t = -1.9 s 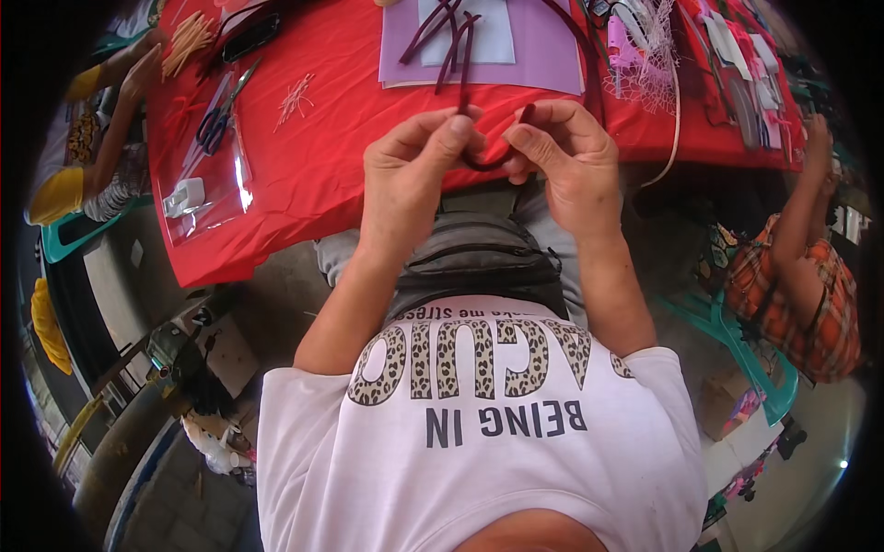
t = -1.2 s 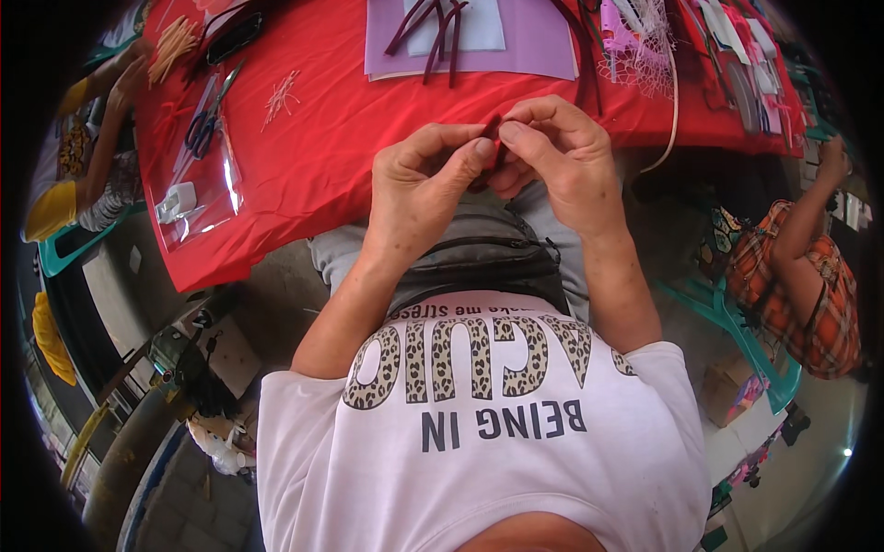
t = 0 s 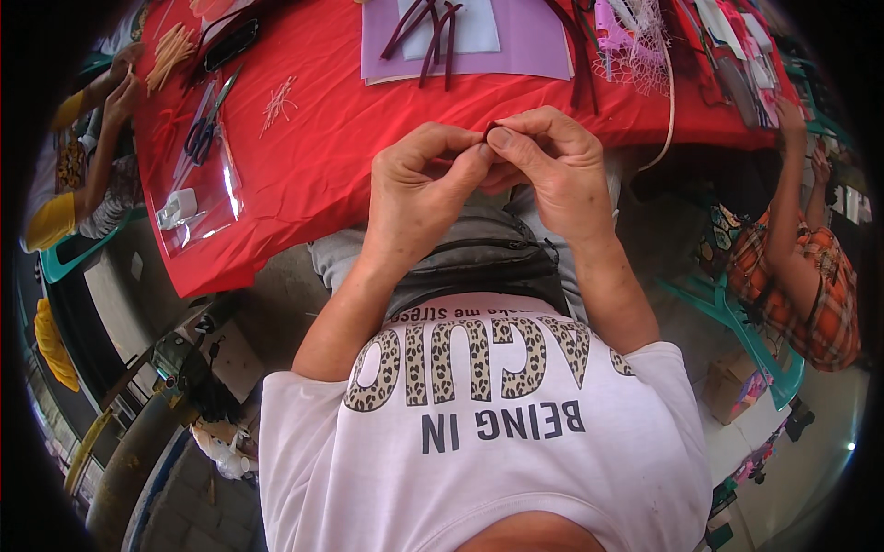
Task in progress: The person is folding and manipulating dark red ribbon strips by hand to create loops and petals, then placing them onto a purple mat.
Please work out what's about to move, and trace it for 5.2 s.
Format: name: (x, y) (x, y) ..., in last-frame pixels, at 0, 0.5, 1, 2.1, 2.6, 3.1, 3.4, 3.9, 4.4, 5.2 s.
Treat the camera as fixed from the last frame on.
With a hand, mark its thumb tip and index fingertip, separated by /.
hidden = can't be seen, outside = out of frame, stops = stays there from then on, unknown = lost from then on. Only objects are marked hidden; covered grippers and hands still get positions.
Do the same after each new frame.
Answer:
dark red fuzzy strip: (490, 145) (477, 154) (462, 130) (452, 117) (452, 104) (454, 111) (450, 110) (453, 100) (458, 99) (470, 95)
left hand: (483, 150)/(483, 143) (473, 163)/(471, 161) (409, 98)/(420, 100) (416, 96)/(416, 109) (385, 74)/(419, 59) (414, 89)/(444, 72) (410, 83)/(441, 74) (407, 71)/(435, 64) (428, 77)/(438, 83) (451, 69)/(447, 79)
right hand: (501, 137)/(496, 129) (503, 152)/(495, 137) (508, 140)/(511, 141) (491, 135)/(490, 146) (495, 124)/(492, 132) (502, 131)/(499, 143) (494, 128)/(491, 140) (489, 113)/(486, 122) (490, 118)/(489, 124) (496, 110)/(494, 116)

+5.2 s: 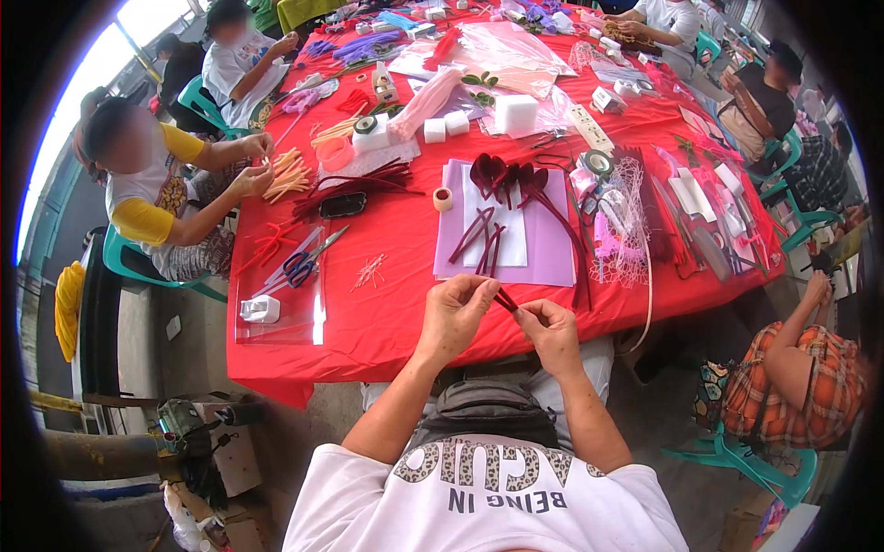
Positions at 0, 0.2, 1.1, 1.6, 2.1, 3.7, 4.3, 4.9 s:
dark red fuzzy strip: (504, 299) (509, 296) (493, 282) (502, 287) (503, 292) (492, 283) (503, 307) (519, 254)
left hand: (495, 283)/(492, 287) (498, 281)/(498, 284) (507, 299)/(505, 306) (512, 307)/(507, 315) (511, 309)/(505, 319) (505, 299)/(504, 306) (496, 292)/(503, 297) (483, 255)/(473, 252)
right hand: (519, 310)/(518, 315) (524, 305)/(522, 310) (518, 306)/(515, 310) (523, 314)/(524, 315) (520, 318)/(519, 318) (519, 309)/(517, 309) (516, 323)/(517, 327) (528, 271)/(528, 278)

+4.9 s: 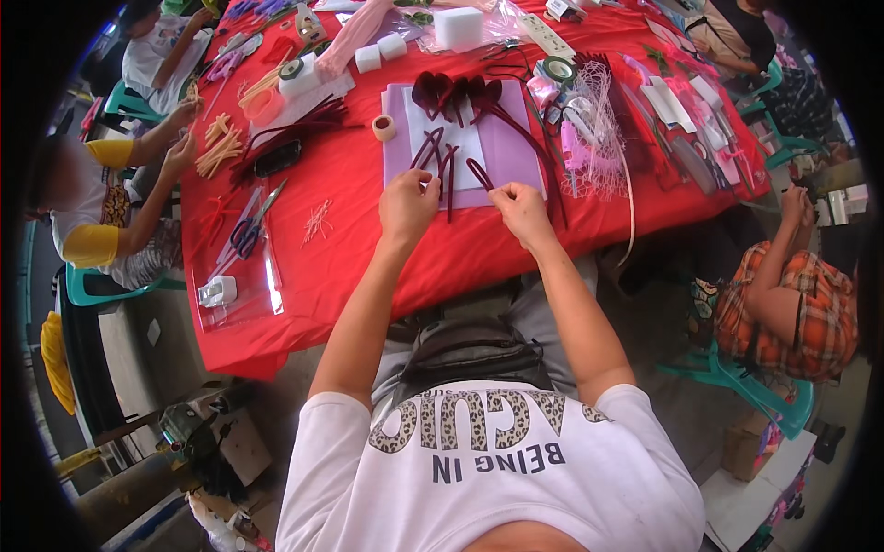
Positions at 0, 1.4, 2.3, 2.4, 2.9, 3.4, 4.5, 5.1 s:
dark red fuzzy strip: (443, 168) (454, 191) (448, 256) (448, 258) (453, 250) (455, 258) (455, 241) (460, 263)
left hand: (440, 182)/(429, 179) (399, 200)/(423, 187) (448, 220)/(447, 215) (448, 221)/(449, 218) (452, 219)/(455, 218) (459, 226)/(458, 227) (464, 242)/(463, 237) (465, 267)/(468, 260)
right hand: (494, 193)/(494, 200) (518, 169)/(515, 166) (476, 216)/(471, 215) (477, 217)/(472, 215) (475, 217)/(470, 220) (477, 218)/(474, 222) (479, 234)/(480, 237) (482, 268)/(481, 264)

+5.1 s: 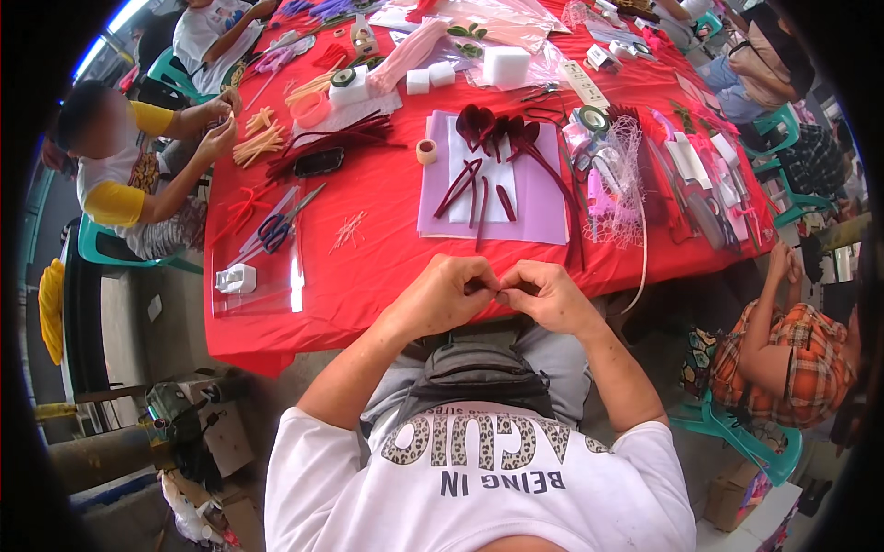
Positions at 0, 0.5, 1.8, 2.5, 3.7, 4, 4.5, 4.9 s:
dark red fuzzy strip: (486, 288) (488, 253) (482, 258) (486, 250) (521, 200) stops
dark red fuzzy strip: (483, 211) (483, 211) (483, 211) (483, 211) (520, 222) (514, 236) (503, 256) (485, 263)
left hand: (489, 293)/(492, 287) (452, 234)/(462, 239) (464, 229)/(468, 238) (468, 226)/(468, 233) (503, 235)/(494, 236) (495, 250)/(485, 245) (452, 252)/(459, 246) (451, 255)/(476, 254)
right hand: (504, 296)/(503, 292) (512, 273)/(518, 279) (498, 278)/(502, 284) (505, 265)/(507, 271) (540, 207)/(533, 212) (538, 216)/(533, 220) (552, 249)/(549, 245) (538, 262)/(536, 258)

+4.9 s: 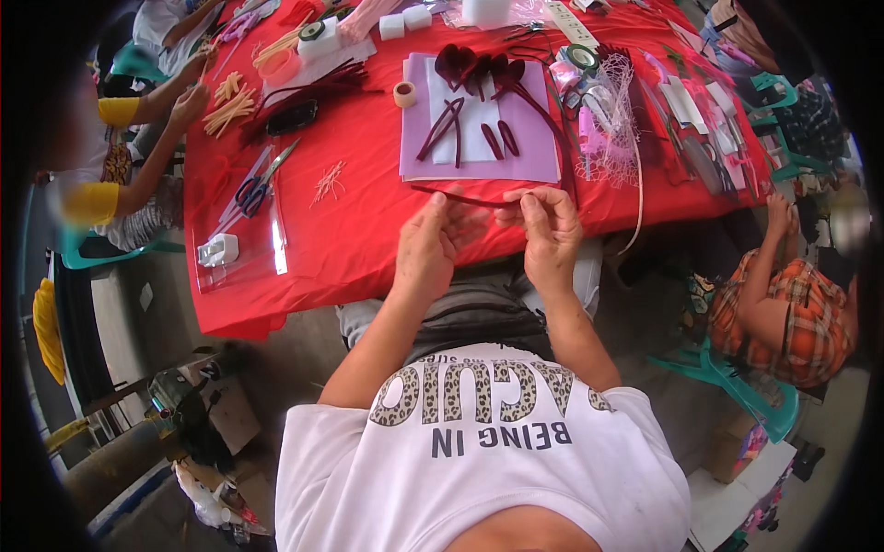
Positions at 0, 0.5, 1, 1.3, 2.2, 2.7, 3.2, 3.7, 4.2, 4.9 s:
dark red fuzzy strip: (475, 201) (460, 237) (485, 240) (488, 239) (490, 241) (496, 222) (495, 214) (489, 209) (497, 207) (483, 211)
left hand: (438, 196)/(464, 194) (431, 191)/(435, 183) (480, 224)/(479, 221) (478, 221)/(479, 224) (481, 224)/(481, 228) (445, 212)/(456, 217) (473, 231)/(473, 234) (485, 214)/(483, 195) (489, 211)/(492, 195) (490, 207)/(488, 200)
right hand: (532, 199)/(529, 195) (500, 221)/(497, 219) (497, 219)/(493, 218) (501, 219)/(497, 215) (501, 223)/(494, 214) (528, 201)/(525, 199) (530, 192)/(529, 191) (511, 197)/(510, 197) stops

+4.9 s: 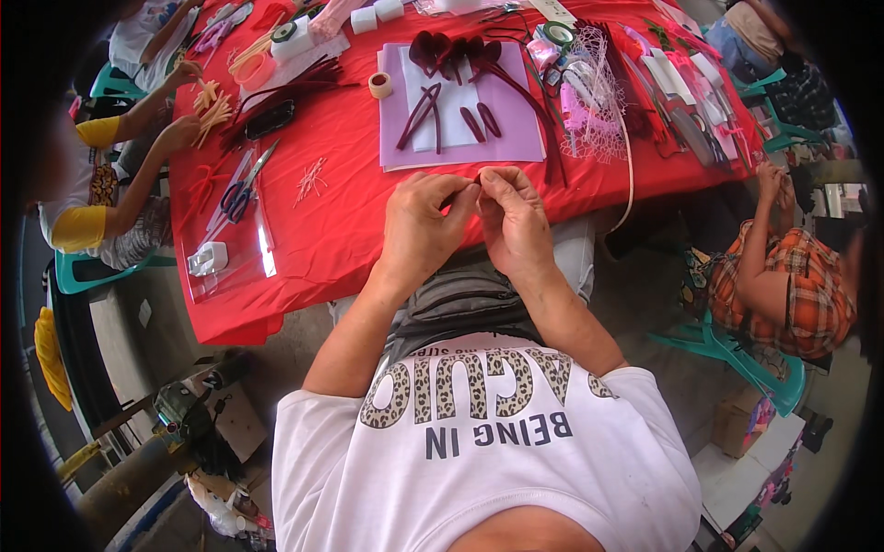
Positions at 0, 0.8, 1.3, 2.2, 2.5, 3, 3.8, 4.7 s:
dark red fuzzy strip: (463, 195) (470, 207) (468, 187) (454, 191) (455, 192) (456, 196) (501, 108) (497, 112)
dark red fuzzy strip: (414, 115) (414, 115) (414, 115) (414, 115) (414, 115) (414, 115) (421, 104) (447, 150)
dark red fuzzy strip: (421, 119) (421, 119) (421, 119) (421, 119) (421, 119) (421, 119) (428, 107) (454, 155)
left hand: (470, 190)/(468, 184) (464, 210)/(458, 210) (418, 166)/(424, 165) (429, 167)/(438, 173) (432, 170)/(450, 171) (433, 171)/(442, 172) (416, 121)/(402, 117) (437, 186)/(434, 189)
right hand: (492, 172)/(492, 173) (482, 210)/(481, 199) (487, 214)/(490, 217) (472, 217)/(478, 224) (472, 217)/(477, 224) (470, 219)/(475, 223) (511, 123)/(515, 128) (454, 148)/(455, 158)

